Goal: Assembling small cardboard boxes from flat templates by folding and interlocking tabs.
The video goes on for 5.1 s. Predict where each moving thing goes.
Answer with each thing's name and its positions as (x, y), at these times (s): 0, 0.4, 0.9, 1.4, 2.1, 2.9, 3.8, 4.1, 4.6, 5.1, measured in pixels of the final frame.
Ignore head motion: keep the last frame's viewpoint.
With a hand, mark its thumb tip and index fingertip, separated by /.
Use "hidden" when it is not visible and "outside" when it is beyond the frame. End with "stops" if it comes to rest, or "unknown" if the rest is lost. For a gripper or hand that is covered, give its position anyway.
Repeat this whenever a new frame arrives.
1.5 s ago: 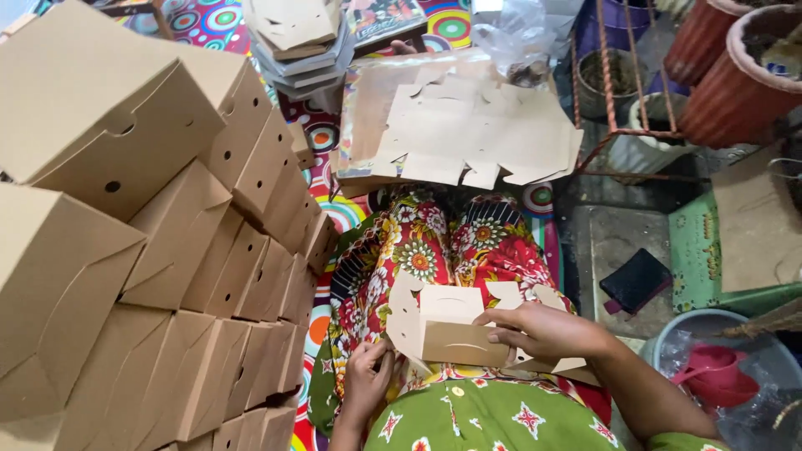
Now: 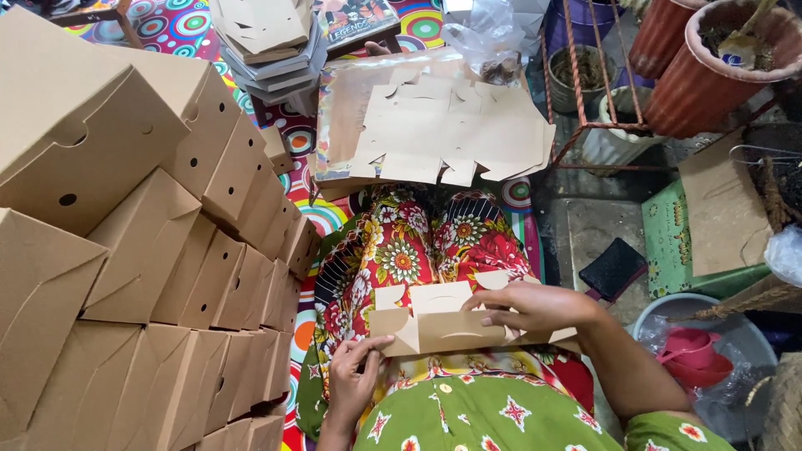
left hand: (379, 352)/(388, 337) (370, 344)/(367, 314) (367, 344)/(364, 313) (373, 348)/(375, 324) (376, 350)/(384, 344) (379, 352)/(383, 343) (385, 348)/(386, 335) (386, 347)/(387, 333) stops
right hand: (483, 319)/(466, 317) (484, 313)/(465, 311) (483, 317)/(465, 314) (487, 331)/(466, 328) (481, 337)/(462, 332) (489, 328)/(489, 329) (486, 325)/(476, 319) (487, 325)/(477, 319) (486, 326)/(480, 321) (487, 327)/(483, 324)

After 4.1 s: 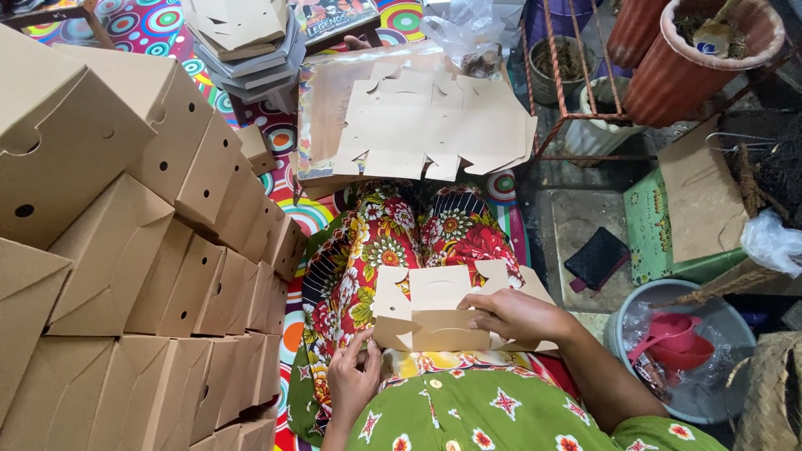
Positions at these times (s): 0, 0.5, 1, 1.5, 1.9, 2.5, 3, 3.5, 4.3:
brown cardboard box template: (446, 313) (448, 309) (449, 306) (448, 305) (458, 308) (451, 303) (457, 305) (456, 301) (443, 296)
left hand: (374, 347)/(375, 333) (375, 347)/(375, 330) (376, 349)/(374, 328) (385, 342)/(384, 325) (388, 344)/(387, 329) (387, 352)/(385, 338) stops
right hand: (473, 322)/(464, 316) (473, 322)/(466, 318) (474, 324)/(470, 321) (477, 317)/(473, 300) (532, 353)/(521, 338) (531, 336)/(527, 322) (559, 360)/(558, 336) (538, 336)/(532, 322) (482, 318)/(474, 295)

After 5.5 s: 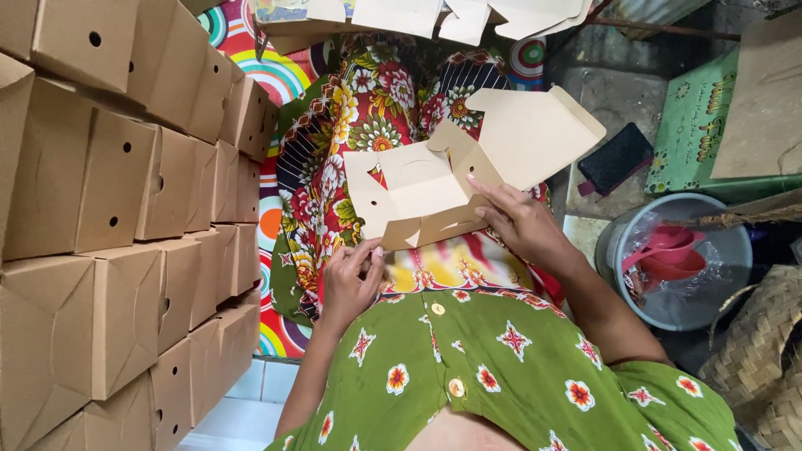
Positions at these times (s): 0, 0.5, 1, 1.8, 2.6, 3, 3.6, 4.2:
brown cardboard box template: (432, 190) (429, 193) (425, 193) (420, 180) (451, 220) (472, 182) (425, 205) (445, 185)
left hand: (375, 255)/(382, 244) (379, 254)/(386, 246) (383, 253)/(390, 240) (405, 246)/(405, 226) (370, 249)/(359, 227) (383, 249)/(367, 211) (390, 245)/(375, 208) (403, 245)/(403, 219)
right hand: (482, 213)/(471, 184) (460, 226)/(449, 210) (453, 234)/(439, 212) (441, 240)/(420, 211) (560, 237)/(517, 241) (496, 165)/(483, 159) (423, 205)/(399, 180) (533, 238)/(503, 198)

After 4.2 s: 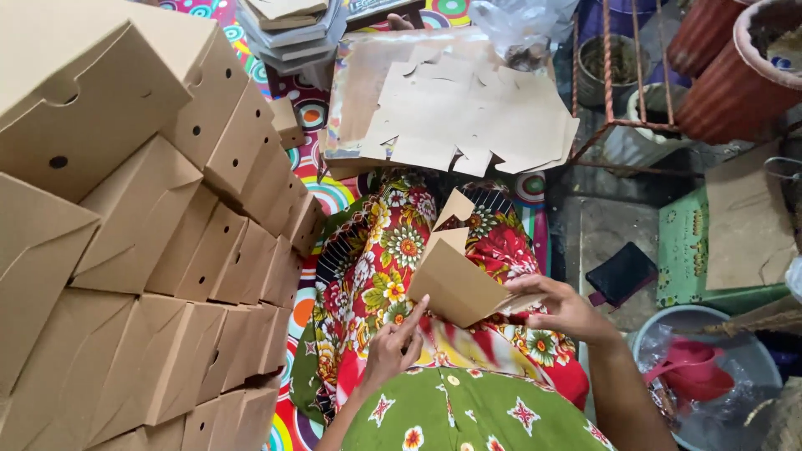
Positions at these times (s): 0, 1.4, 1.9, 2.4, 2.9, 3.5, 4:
brown cardboard box template: (457, 278) (462, 316) (462, 321) (461, 314) (465, 319) stops
left hand: (421, 333)/(422, 307) (403, 335)/(410, 322) (410, 328)/(419, 314) (414, 333)/(417, 315) (420, 340)/(429, 326) (419, 338)/(430, 325) (425, 339)/(437, 325)
right hand: (531, 323)/(506, 290) (502, 332)/(481, 327) (501, 345)/(482, 341) (483, 315)/(480, 313) (496, 319)/(490, 311) (506, 326)/(503, 328) (496, 322)/(495, 325)

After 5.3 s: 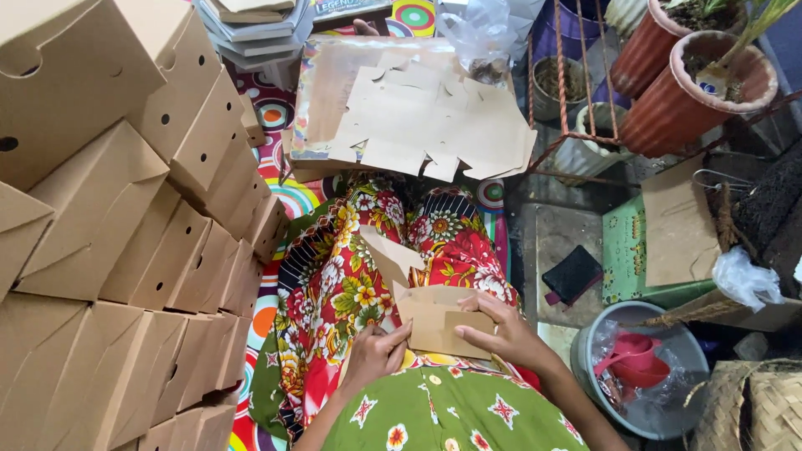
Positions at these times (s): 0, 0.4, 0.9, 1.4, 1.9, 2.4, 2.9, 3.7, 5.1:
left hand: (404, 343)/(412, 326) (404, 342)/(413, 327) (403, 342)/(412, 327) (404, 342)/(415, 332) (409, 340)/(419, 328) (411, 343)/(423, 330) (408, 340)/(423, 324) (387, 333)/(390, 319) (388, 328)/(391, 298)
right hand: (460, 332)/(461, 319) (467, 345)/(461, 319) (477, 324)/(475, 301) (465, 351)/(465, 325) (470, 336)/(475, 325) (474, 340)/(483, 332) (473, 359)/(478, 347) (451, 340)/(451, 326) (460, 342)/(446, 325)

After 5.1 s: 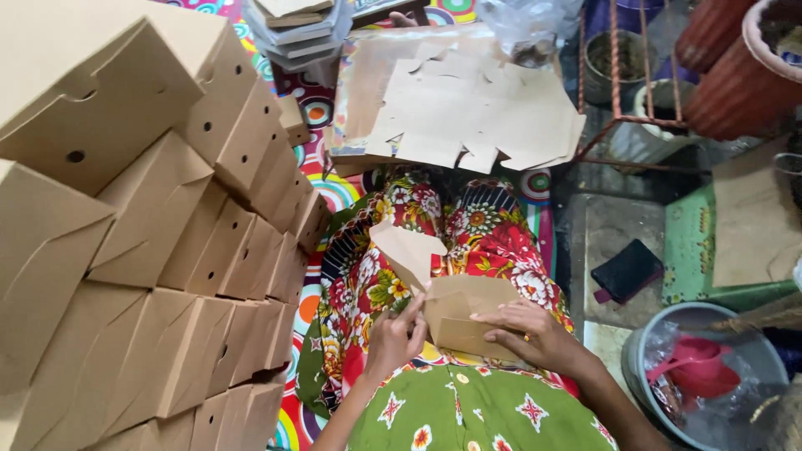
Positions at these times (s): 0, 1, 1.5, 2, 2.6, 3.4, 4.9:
left hand: (421, 319)/(424, 290) (405, 322)/(408, 307) (406, 323)/(408, 309) (411, 326)/(413, 312) (412, 319)/(420, 304) (429, 321)/(436, 312) (434, 323)/(445, 309)
right hand: (492, 337)/(478, 319) (493, 318)/(477, 299) (495, 313)/(483, 294) (494, 308)/(483, 289) (480, 311)/(471, 291) (458, 330)/(463, 319) (463, 334)/(468, 323)

